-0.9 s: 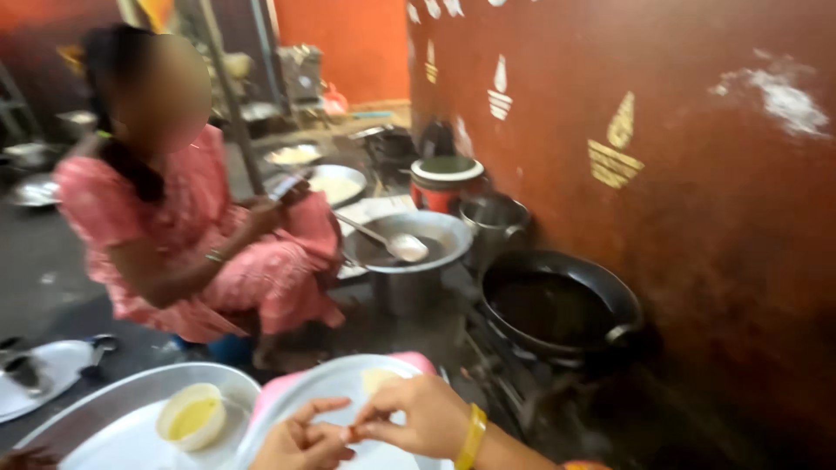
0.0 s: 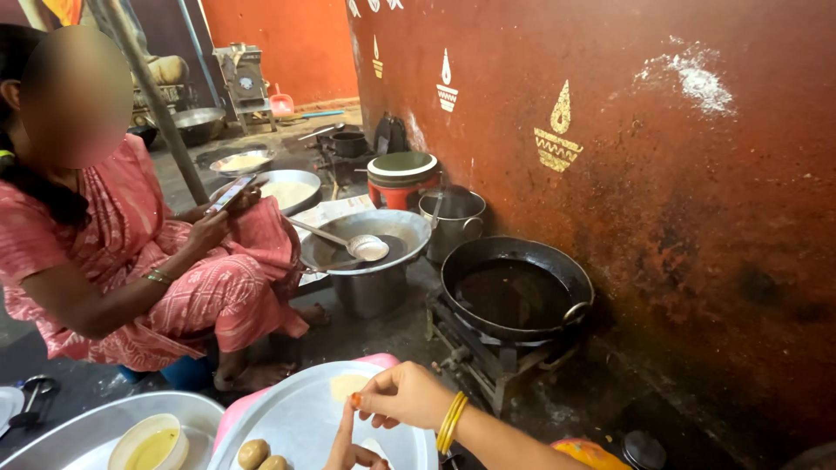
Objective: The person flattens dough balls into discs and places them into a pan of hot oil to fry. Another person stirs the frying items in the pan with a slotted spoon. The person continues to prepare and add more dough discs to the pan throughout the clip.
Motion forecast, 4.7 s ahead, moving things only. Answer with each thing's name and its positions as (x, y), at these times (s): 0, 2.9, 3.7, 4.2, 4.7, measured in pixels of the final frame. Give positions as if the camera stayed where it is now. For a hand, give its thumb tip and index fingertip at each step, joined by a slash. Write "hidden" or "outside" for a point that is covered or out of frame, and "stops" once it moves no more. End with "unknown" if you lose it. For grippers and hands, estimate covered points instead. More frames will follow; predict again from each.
right hand: (362, 399)/(360, 407) (430, 322)/(424, 316) (403, 302)/(394, 293) (481, 248)/(438, 247) (470, 252)/(428, 254)

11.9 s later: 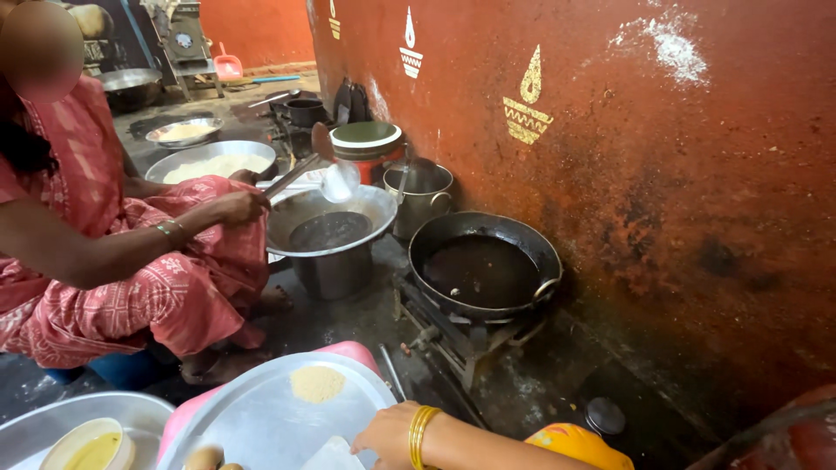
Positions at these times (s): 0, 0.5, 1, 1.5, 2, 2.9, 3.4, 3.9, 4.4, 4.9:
tan dough ball: (230, 467) (230, 467) (230, 467) (252, 448) (276, 449) (323, 451) (351, 358) (352, 372) (367, 379) (353, 343)
white plastic sheet: (334, 458) (333, 450) outside outside outside outside outside outside outside outside
right hand: outside/(356, 453) outside/(357, 448) (352, 451)/(324, 447) outside/(222, 446) outside outside/(272, 465) (333, 373)/(330, 357) (348, 368)/(336, 374) (356, 383)/(345, 391) (340, 357)/(337, 345)

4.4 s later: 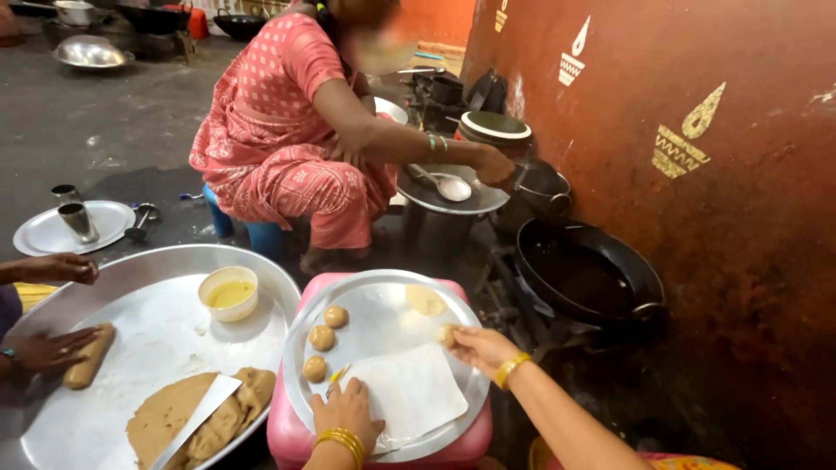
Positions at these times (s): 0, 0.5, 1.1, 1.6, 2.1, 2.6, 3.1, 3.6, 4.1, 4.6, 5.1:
tan dough ball: (448, 336) (444, 300) (408, 392) (398, 391) (406, 386) (403, 386) (406, 383) (396, 376) (401, 380) stops
left hand: (382, 426)/(359, 392) (380, 444)/(355, 388) (380, 438)/(356, 383) (383, 439)/(356, 379) stops
right hand: (454, 330)/(441, 333) (444, 304)/(443, 294) (409, 404)/(408, 379) (395, 436)/(387, 378) (413, 400)/(397, 389) (395, 435)/(400, 388) (393, 469)/(389, 405) (385, 415)/(389, 363) (404, 453)/(406, 389) (375, 421)/(378, 368) (400, 448)/(404, 386)

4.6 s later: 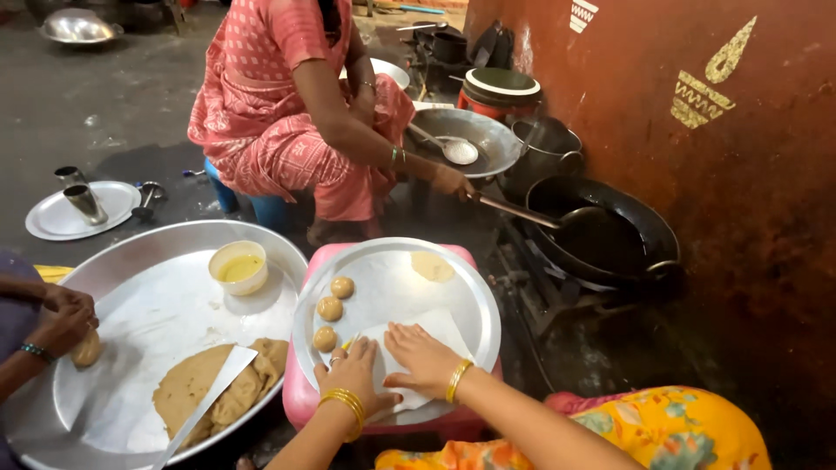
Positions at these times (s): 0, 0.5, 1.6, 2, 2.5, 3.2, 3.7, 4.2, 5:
white plastic sheet: (406, 359) (406, 359) (406, 359) (406, 359) (406, 359) (406, 359) (403, 371) (404, 363) (434, 354)
left hand: (397, 405)/(370, 342) (397, 408)/(367, 344) (401, 407)/(372, 339) (400, 402)/(370, 338) (398, 399)/(372, 336) (399, 397)/(368, 334) (372, 366)/(363, 339) (365, 342)/(358, 326) (417, 311)/(417, 316)
right hand: (386, 387)/(387, 336) (411, 411)/(413, 353) (411, 428)/(417, 367) (397, 418)/(403, 354) (386, 391)/(391, 340) (415, 394)/(423, 339) (391, 394)/(399, 339) (431, 398)/(432, 344) (426, 311)/(424, 333)

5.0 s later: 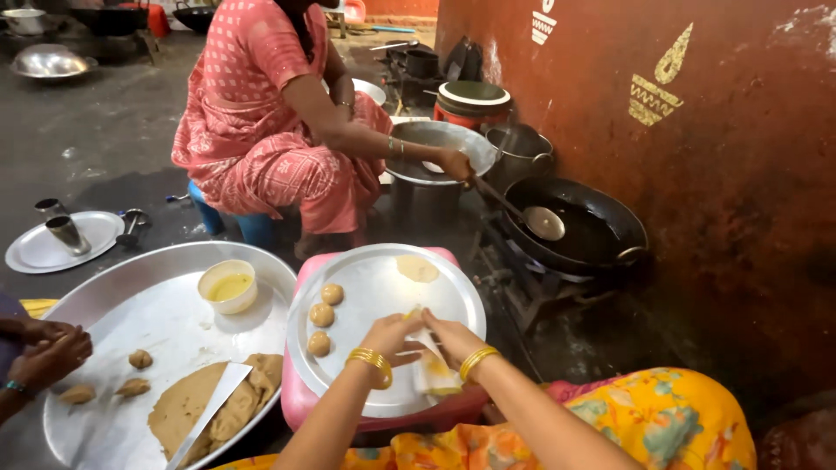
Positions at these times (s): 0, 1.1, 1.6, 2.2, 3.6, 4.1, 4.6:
white plastic sheet: (434, 359) (434, 329) stops
right hand: (423, 318)/(422, 340) (571, 241)/(568, 241) (579, 247)/(578, 244) (527, 231)/(523, 227) (321, 307)/(310, 290) (389, 360)/(373, 320) (420, 326)/(412, 276)

